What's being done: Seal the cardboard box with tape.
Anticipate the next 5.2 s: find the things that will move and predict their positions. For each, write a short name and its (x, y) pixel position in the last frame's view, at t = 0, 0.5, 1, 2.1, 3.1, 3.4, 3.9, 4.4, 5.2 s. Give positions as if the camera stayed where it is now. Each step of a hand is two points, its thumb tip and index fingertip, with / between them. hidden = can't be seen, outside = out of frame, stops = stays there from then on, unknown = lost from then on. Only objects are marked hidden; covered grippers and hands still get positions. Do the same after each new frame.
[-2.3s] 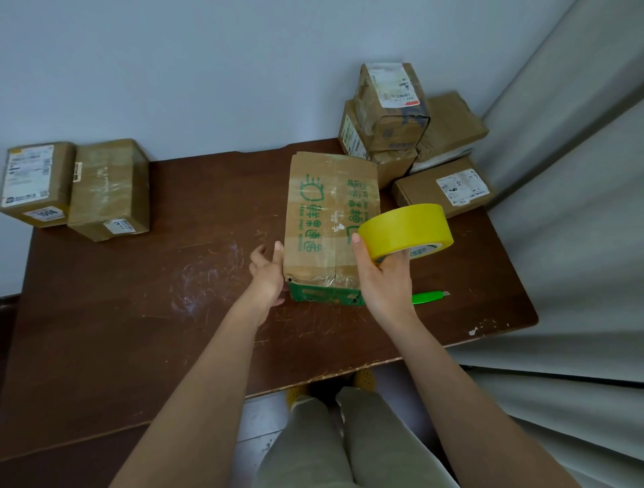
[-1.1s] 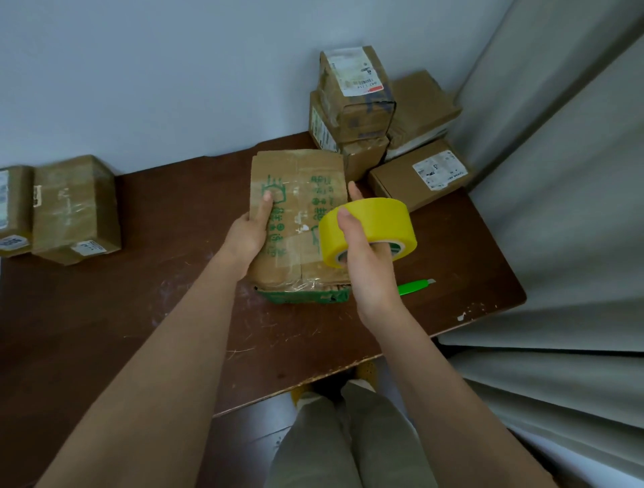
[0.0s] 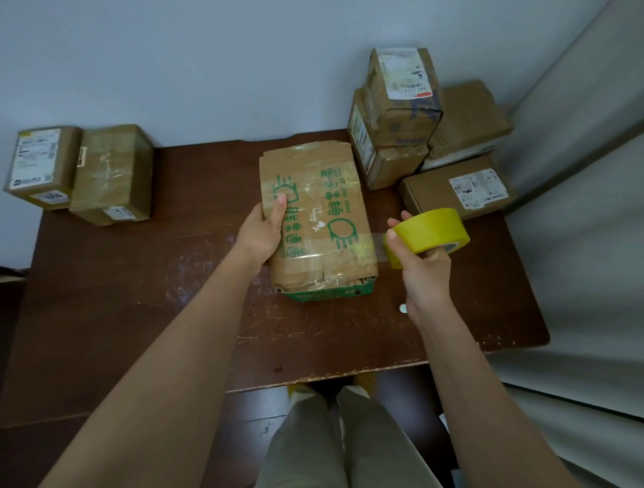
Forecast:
cardboard box with green print: (317, 219) (323, 219) (331, 216) (284, 226) (254, 242) (253, 241) (249, 230) (250, 232) (329, 216)
yellow tape roll: (428, 236) (415, 244) (417, 251) (391, 229) (355, 241) (353, 240) (354, 250) (349, 257) (412, 198)
left hand: (286, 193)/(285, 203) (288, 192)/(283, 208) (351, 201)/(318, 172) (284, 213)/(232, 168) (222, 253)/(192, 226) (222, 247)/(175, 219) (281, 218)/(229, 197) (312, 224)/(251, 184) (294, 235)/(276, 196)
right hand: (389, 233)/(404, 213) (379, 242)/(383, 231) (380, 244)/(384, 234) (364, 231)/(372, 222) (318, 238)/(352, 217) (316, 240)/(354, 216) (315, 247)/(350, 224) (335, 239)/(338, 243) (375, 202)/(379, 193)

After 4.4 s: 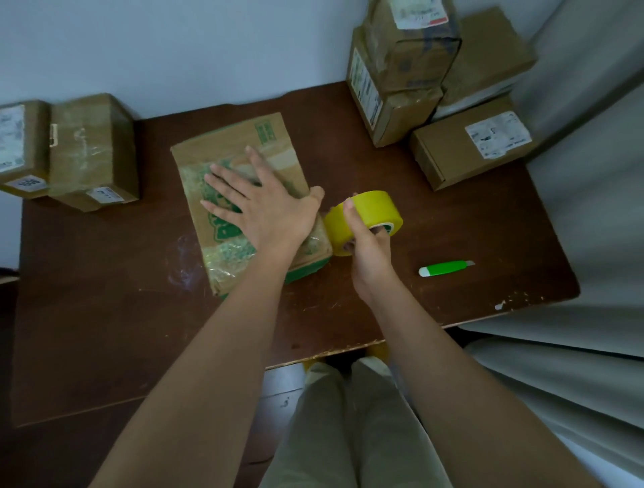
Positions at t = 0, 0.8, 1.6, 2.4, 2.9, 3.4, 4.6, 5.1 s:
cardboard box with green print: (252, 201) (338, 175) (347, 176) (339, 178) (341, 190) (346, 184) (302, 191) (266, 223)
yellow tape roll: (363, 220) (441, 138) (475, 129) (469, 126) (446, 203) (446, 207) (392, 176) (307, 226)
left hand: (320, 187)/(247, 146) (302, 200)/(277, 157) (343, 130)/(305, 100) (334, 137)/(297, 106) (339, 143)/(318, 109) (365, 172)/(327, 138) (309, 170)/(283, 120) (216, 182)/(178, 178)
right hand: (347, 201)/(349, 206) (396, 148)/(400, 136) (432, 125)/(452, 106) (419, 150)/(431, 136) (403, 203)/(412, 223) (404, 200)/(414, 223) (354, 170)/(392, 125) (257, 259)/(277, 194)

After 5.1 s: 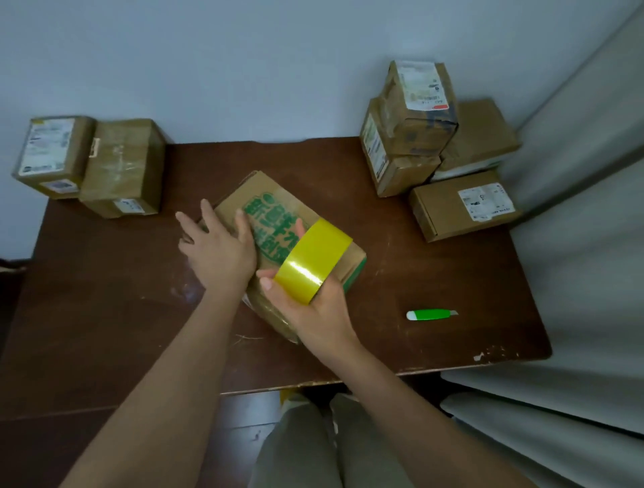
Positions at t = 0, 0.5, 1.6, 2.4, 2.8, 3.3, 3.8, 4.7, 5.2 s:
cardboard box with green print: (274, 252) (281, 257) (283, 262) (279, 248) (281, 251) (300, 257) stops
yellow tape roll: (313, 261) (385, 199) (387, 238) (394, 242) (394, 225) (405, 218) (396, 215) stops
green utility knife: (432, 315) (432, 315) (432, 315) (432, 315) (432, 315) (432, 315) (435, 318) (373, 301) (408, 303)
left hand: (237, 211)/(203, 203) (244, 213)/(211, 207) (251, 214)/(223, 202) (341, 265)/(325, 231) (345, 254)/(329, 226) (386, 248)/(385, 231) (368, 246)/(378, 230) (369, 247)/(377, 226) (369, 246)/(375, 225)
right hand: (266, 284)/(291, 230) (339, 218)/(370, 178) (346, 246)/(379, 214) (359, 244)/(365, 229) (363, 226)/(368, 217) (394, 218)/(396, 211) (429, 307)/(436, 323) (372, 290)/(361, 292) (406, 294)/(408, 298)

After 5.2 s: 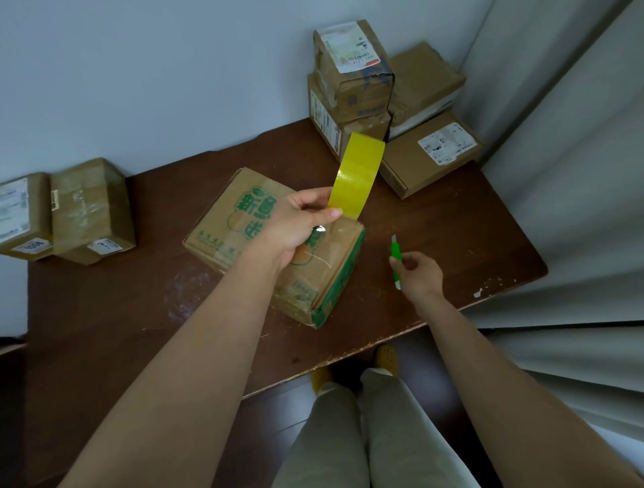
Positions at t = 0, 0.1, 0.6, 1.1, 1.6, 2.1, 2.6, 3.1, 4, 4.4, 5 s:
cardboard box with green print: (275, 247) (275, 247) (275, 247) (275, 247) (287, 242) (282, 241) (282, 241) (282, 241) (282, 241) (284, 246) (288, 247)
yellow tape roll: (356, 176) (356, 176) (353, 175) (341, 150) (364, 132) (447, 207) (499, 215) (493, 211) (489, 220) (481, 230) (481, 230)
left hand: (338, 215)/(339, 194) (337, 215)/(338, 194) (337, 214)/(339, 193) (331, 180)/(328, 155) (361, 161)/(361, 142) (443, 224)/(438, 200) (469, 250)/(468, 247) (446, 252)/(451, 252) (424, 158)/(412, 181) (263, 178)/(253, 173) (266, 190)/(238, 174)
right hand: (392, 254)/(396, 257) (387, 258)/(398, 259) (319, 247)/(325, 242) (331, 245)/(336, 231) (335, 243)/(358, 189) (457, 185)/(440, 189) (481, 227)/(502, 207) (468, 226)/(500, 207) (477, 226)/(518, 232) (386, 198)/(403, 185) (309, 191)/(331, 196)

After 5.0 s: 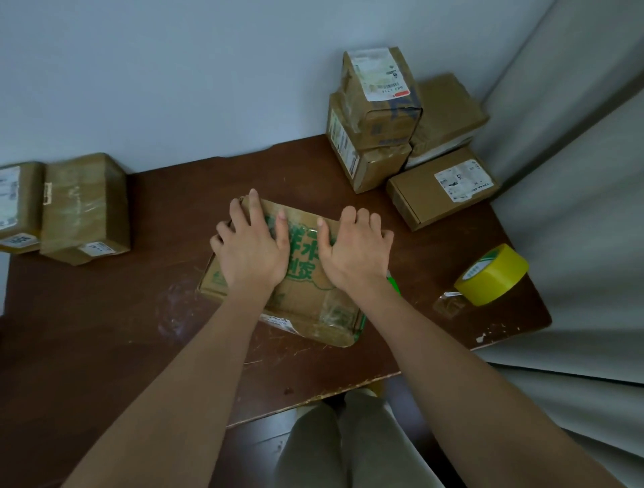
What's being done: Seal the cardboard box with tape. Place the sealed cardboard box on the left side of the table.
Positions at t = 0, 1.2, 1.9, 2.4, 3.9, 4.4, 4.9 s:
cardboard box with green print: (294, 274) (289, 272) (300, 267) (265, 260) (156, 169) stops
left hand: (278, 214)/(250, 193) (276, 213)/(249, 195) (277, 219)/(230, 227) (197, 252)/(214, 275) (126, 192)/(147, 206) (205, 201)/(204, 204) (312, 185)/(312, 185)
right hand: (323, 220)/(344, 226) (333, 220)/(350, 219) (323, 262)/(356, 228) (312, 232)/(339, 226) (196, 161)/(222, 144) (262, 165)/(284, 154) (394, 168)/(397, 164)

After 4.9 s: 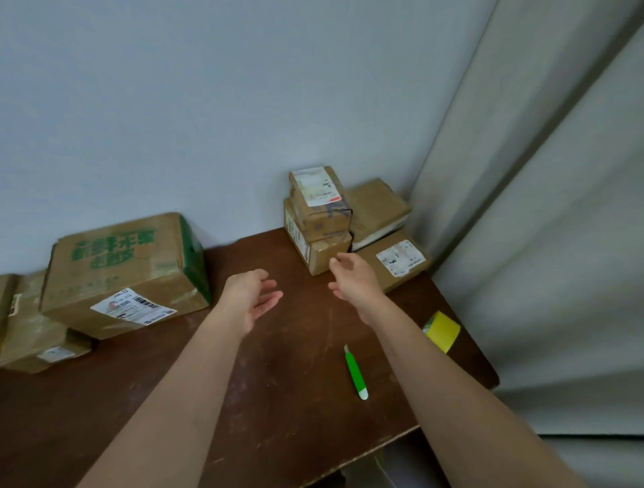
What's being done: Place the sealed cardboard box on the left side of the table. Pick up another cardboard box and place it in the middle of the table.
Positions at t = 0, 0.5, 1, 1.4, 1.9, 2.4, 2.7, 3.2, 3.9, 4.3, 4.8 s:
small cardboard box with blue print and white label: (320, 202) (320, 201) (320, 200) (323, 184) (330, 199) (317, 212) (318, 222) (312, 224) (311, 240) (317, 251) (310, 264)
left hand: (266, 276)/(267, 276) (312, 211)/(293, 220) (308, 205)/(305, 218) (305, 196)/(317, 200) (290, 203)/(323, 216) (254, 205)/(283, 217) (263, 218)/(287, 231) (281, 220)/(278, 237) (262, 215)/(276, 218) (282, 213)/(280, 232) (323, 250)/(271, 218)
right hand: (332, 257)/(336, 252) (371, 220)/(368, 216) (355, 199)/(347, 199) (357, 196)/(349, 183) (372, 209)/(376, 164) (358, 231)/(369, 197) (364, 218)/(361, 207) (360, 209)/(353, 221) (341, 220)/(342, 228) (345, 234)/(332, 269) (334, 263)/(322, 281)

